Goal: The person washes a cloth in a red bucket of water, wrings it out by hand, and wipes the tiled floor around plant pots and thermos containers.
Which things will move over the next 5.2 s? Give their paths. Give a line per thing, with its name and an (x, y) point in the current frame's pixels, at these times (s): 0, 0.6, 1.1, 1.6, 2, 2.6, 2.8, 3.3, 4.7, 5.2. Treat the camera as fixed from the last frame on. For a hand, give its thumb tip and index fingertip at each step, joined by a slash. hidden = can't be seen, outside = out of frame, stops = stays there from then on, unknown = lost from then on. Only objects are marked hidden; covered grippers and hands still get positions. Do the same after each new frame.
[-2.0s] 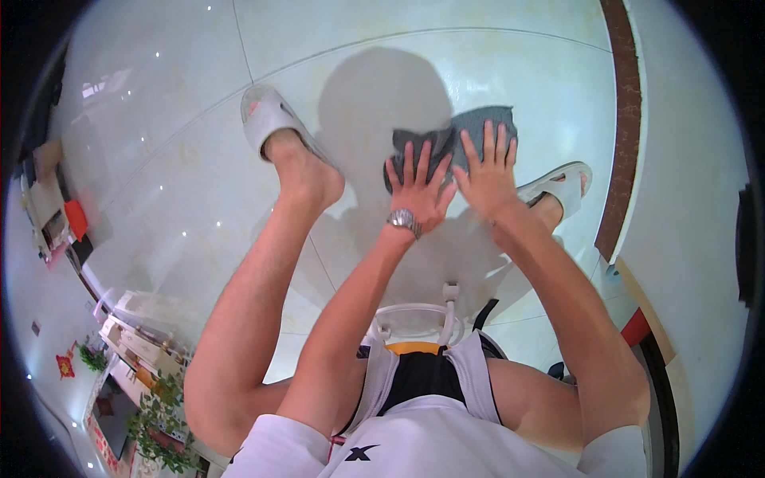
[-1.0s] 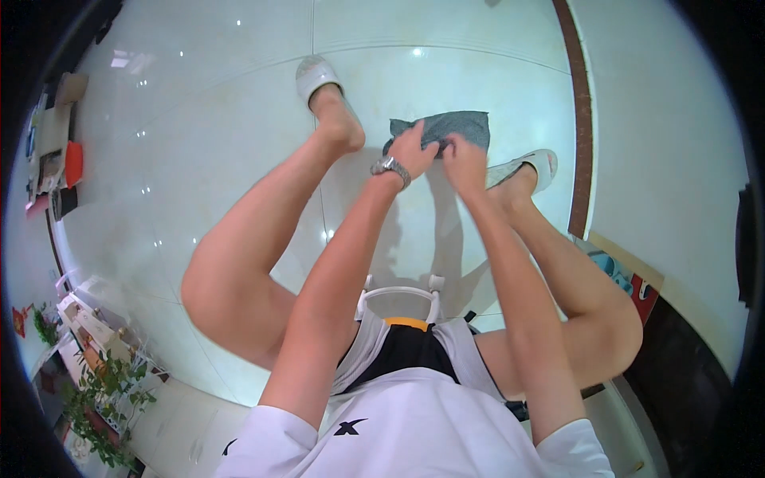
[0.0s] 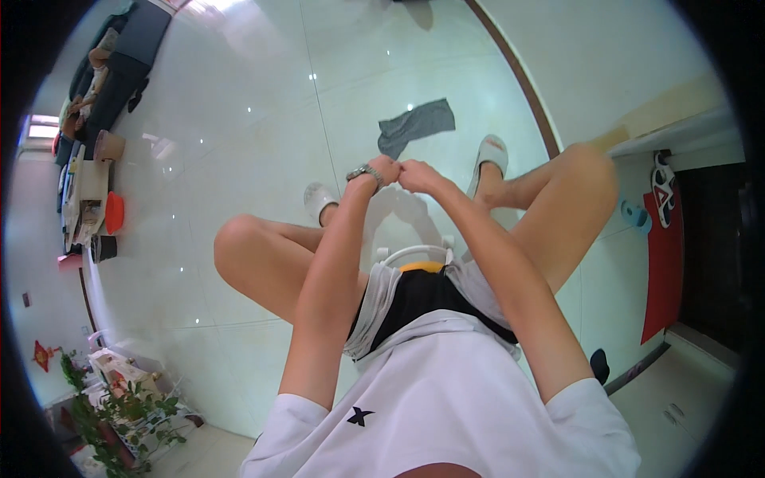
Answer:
dark gray cloth: (416, 124) (416, 124) (421, 129) (413, 126) (365, 104) (371, 135) (365, 121) (410, 159) (428, 125) (439, 75)
left hand: (398, 165)/(395, 173) (409, 133)/(419, 149) (419, 130)/(417, 149) (411, 130)/(403, 147) (363, 101)/(357, 121) (370, 141)/(364, 165) (362, 122)/(356, 146) (409, 168)/(406, 192) (427, 132)/(429, 157) (436, 75)/(439, 97)
right hand: (395, 173)/(398, 180) (430, 132)/(436, 152) (436, 123)/(444, 146) (421, 125)/(438, 148) (371, 96)/(390, 115) (375, 132)/(396, 151) (366, 113)/(387, 134) (409, 156)/(427, 178) (431, 127)/(442, 152) (437, 63)/(447, 87)

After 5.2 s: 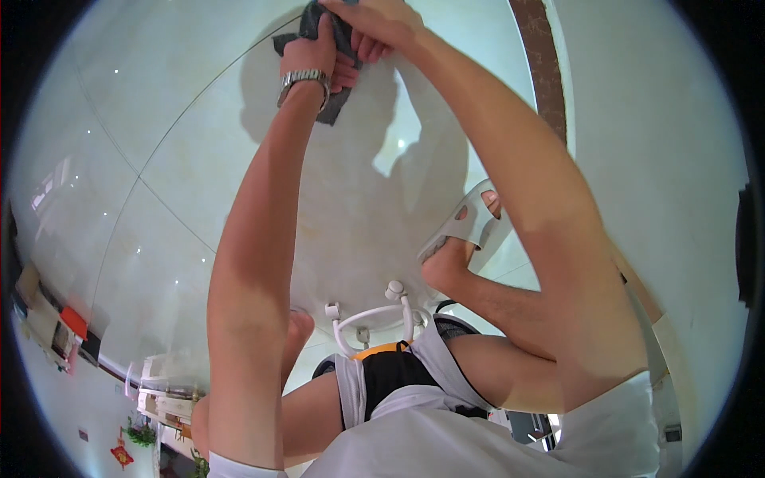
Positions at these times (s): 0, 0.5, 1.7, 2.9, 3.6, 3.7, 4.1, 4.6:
dark gray cloth: (335, 33) (392, 89) (430, 85) (288, 167) (292, 221) (296, 221) (233, 174) (322, 220)
left hand: (329, 17)/(342, 63) (381, 84)/(382, 131) (425, 67)/(410, 103) (271, 158)/(286, 196) (274, 215)/(287, 238) (281, 214)/(291, 239) (211, 160)/(225, 187) (305, 210)/(313, 244)
right hand: outside/(356, 41) (392, 66)/(422, 106) (445, 63)/(459, 116) (277, 134)/(325, 168) (290, 202)/(332, 227) (294, 204)/(335, 229) (225, 146)/(267, 176) (321, 202)/(358, 232)

